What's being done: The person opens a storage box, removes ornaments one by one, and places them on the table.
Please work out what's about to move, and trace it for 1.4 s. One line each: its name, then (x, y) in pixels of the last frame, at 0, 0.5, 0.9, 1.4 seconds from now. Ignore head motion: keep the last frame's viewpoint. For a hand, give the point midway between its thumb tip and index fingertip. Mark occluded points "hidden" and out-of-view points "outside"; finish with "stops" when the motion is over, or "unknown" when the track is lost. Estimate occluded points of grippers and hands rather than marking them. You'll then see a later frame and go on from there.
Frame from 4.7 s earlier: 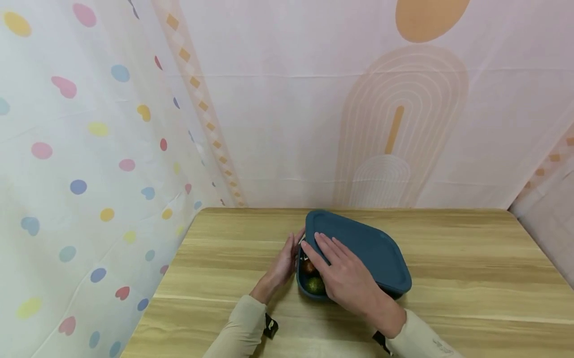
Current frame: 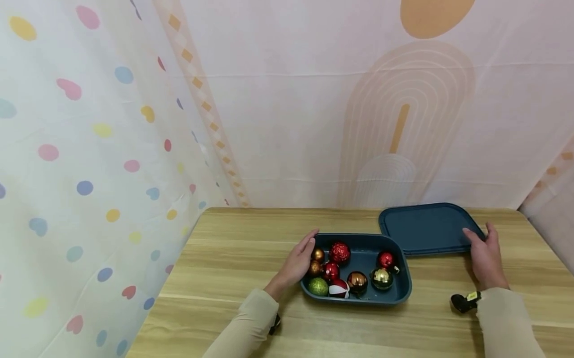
right hand: (463, 222) (462, 221) (453, 218) (399, 211)

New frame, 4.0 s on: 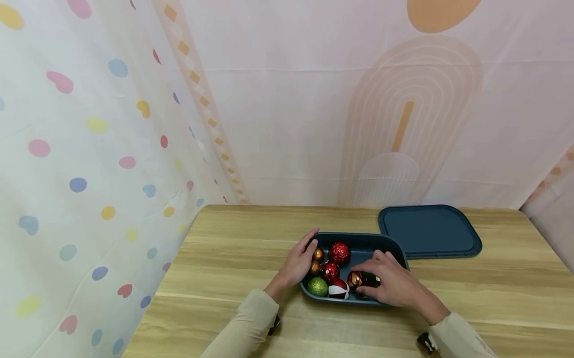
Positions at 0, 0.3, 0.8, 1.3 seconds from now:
shiny copper ball ornament: (356, 281) (356, 280) (360, 267) (374, 252)
right hand: (339, 279) (339, 278) (344, 265) (359, 252)

